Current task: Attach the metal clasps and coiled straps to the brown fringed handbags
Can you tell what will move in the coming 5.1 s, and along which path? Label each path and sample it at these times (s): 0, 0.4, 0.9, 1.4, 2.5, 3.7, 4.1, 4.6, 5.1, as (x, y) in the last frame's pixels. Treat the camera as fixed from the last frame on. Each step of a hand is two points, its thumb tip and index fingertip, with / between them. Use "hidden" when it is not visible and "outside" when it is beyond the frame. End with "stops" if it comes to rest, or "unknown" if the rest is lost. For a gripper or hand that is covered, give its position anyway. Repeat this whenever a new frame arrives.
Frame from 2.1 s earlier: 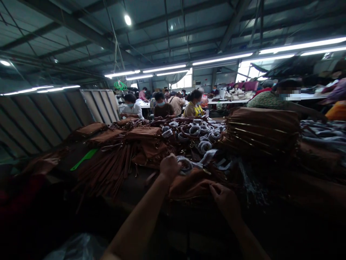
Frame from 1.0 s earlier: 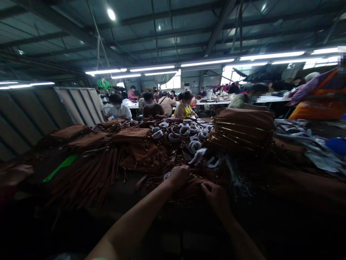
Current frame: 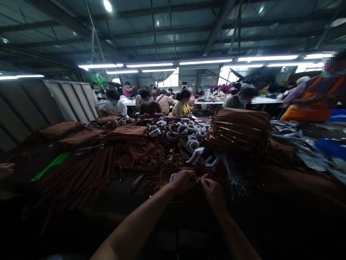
left hand: (196, 181)/(196, 180) (195, 178)/(198, 177) (202, 170)/(202, 172) (204, 177)/(203, 174) (203, 180)/(202, 174) (202, 180)/(202, 176) stops
right hand: (201, 179)/(200, 182) (201, 180)/(199, 183) (214, 170)/(214, 169) (207, 174)/(205, 173) (205, 179)/(206, 177) (212, 182)/(214, 178) (225, 187)/(226, 184) unknown

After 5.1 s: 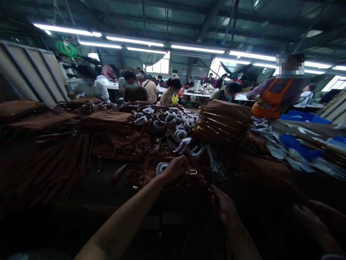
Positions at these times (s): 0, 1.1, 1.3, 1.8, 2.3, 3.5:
brown fringed handbag: (172, 176) (171, 174) (171, 174) (171, 175) (168, 177) (174, 168)
left hand: (188, 169)/(189, 166) (189, 170)/(189, 167) (189, 171)/(189, 167) (188, 170)/(189, 167) (164, 170)/(166, 165) (172, 175)/(172, 173)

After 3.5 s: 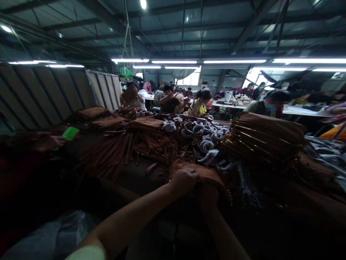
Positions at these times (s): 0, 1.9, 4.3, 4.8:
brown fringed handbag: (146, 123) (146, 123) (153, 118) (152, 115)
left hand: (198, 182)/(198, 180) (168, 180)/(173, 177) (143, 123)/(141, 119) unknown
right hand: (202, 186)/(200, 189) (227, 206)/(231, 201) unknown

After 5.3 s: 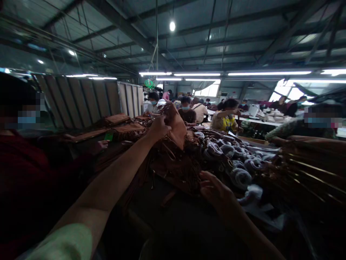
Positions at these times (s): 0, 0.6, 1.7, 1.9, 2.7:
brown fringed handbag: (175, 127) (213, 208) (229, 229) (238, 237) (244, 238)
left hand: (169, 128)/(170, 121) (221, 253)/(216, 247) outside (187, 228)/(186, 227) (257, 259)/(253, 251)
right hand: (203, 188)/(201, 173) (240, 239)/(246, 245) (256, 259)/(253, 254) outside outside/(273, 258)

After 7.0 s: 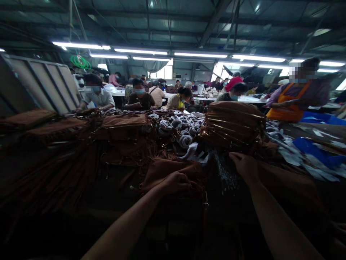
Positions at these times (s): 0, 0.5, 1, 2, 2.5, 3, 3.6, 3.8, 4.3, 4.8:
right hand: (231, 154)/(231, 153) (218, 153)/(218, 152) (225, 155)/(225, 156) (222, 168)/(221, 170) (213, 158)/(215, 159) (220, 150)/(221, 152) (216, 157)/(215, 158) (195, 189)/(196, 196) (191, 190)/(192, 197) (191, 192)/(187, 188)

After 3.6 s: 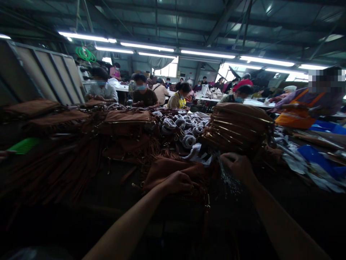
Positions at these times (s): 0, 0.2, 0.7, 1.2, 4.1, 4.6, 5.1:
white-wrapped coiled strap: hidden hidden hidden hidden (185, 125) (178, 126) (188, 145)
left hand: (194, 189)/(192, 188) (194, 189)/(193, 188) (191, 187)/(193, 186) (191, 184)/(191, 183) (185, 128)/(181, 129) (183, 132)/(179, 131) (190, 148)/(186, 146)
right hand: (220, 159)/(219, 161) (198, 191)/(198, 198) (194, 191)/(193, 198) (193, 194)/(189, 189) unknown

